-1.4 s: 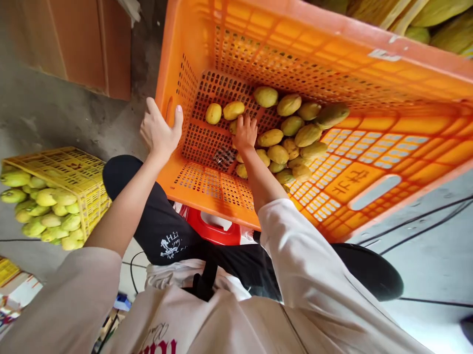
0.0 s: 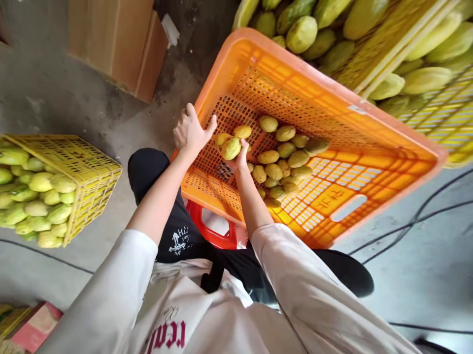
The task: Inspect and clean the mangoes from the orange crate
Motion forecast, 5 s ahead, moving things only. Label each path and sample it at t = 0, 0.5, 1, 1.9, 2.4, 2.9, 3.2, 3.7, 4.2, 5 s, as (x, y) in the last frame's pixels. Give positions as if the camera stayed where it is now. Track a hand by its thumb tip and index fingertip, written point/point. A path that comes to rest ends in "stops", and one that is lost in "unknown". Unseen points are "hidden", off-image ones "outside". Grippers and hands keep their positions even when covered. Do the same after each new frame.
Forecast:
smooth yellow mango: hidden (242, 219) (229, 223) outside (465, 260) (348, 249) (365, 269) (338, 263) (305, 230) (303, 225)
bumpy green mango: (231, 148) (263, 246) (265, 245) outside outside outside outside (419, 287) outside (439, 307)
left hand: (217, 113)/(199, 110) (254, 187)/(244, 187) (238, 222)/(232, 214) unknown
right hand: (242, 133)/(231, 139) (279, 239)/(259, 224) (285, 234)/(270, 234) outside unknown

